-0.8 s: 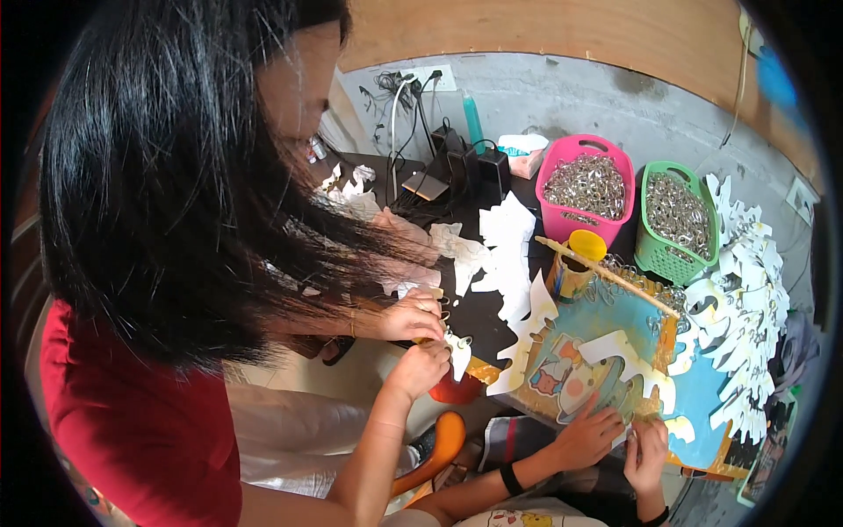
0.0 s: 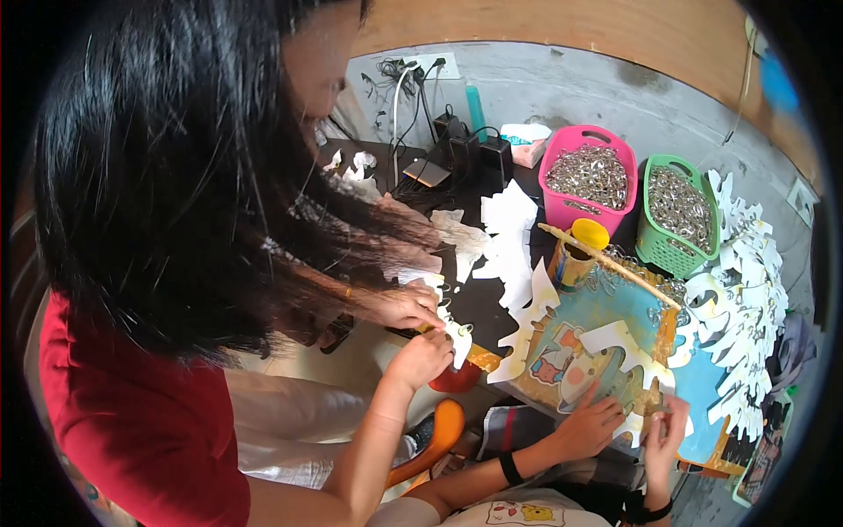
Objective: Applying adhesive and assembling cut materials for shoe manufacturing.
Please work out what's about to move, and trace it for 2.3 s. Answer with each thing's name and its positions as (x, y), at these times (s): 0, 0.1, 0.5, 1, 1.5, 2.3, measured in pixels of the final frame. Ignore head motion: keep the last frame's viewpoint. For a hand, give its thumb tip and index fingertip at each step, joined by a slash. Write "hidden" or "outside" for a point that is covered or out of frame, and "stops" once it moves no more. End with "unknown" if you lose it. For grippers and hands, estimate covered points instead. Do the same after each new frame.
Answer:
right hand: (657, 418)/(659, 406) (667, 409)/(669, 396) (650, 405)/(649, 392) (646, 426)/(646, 421) (642, 428)/(644, 422) (641, 431)/(642, 422)

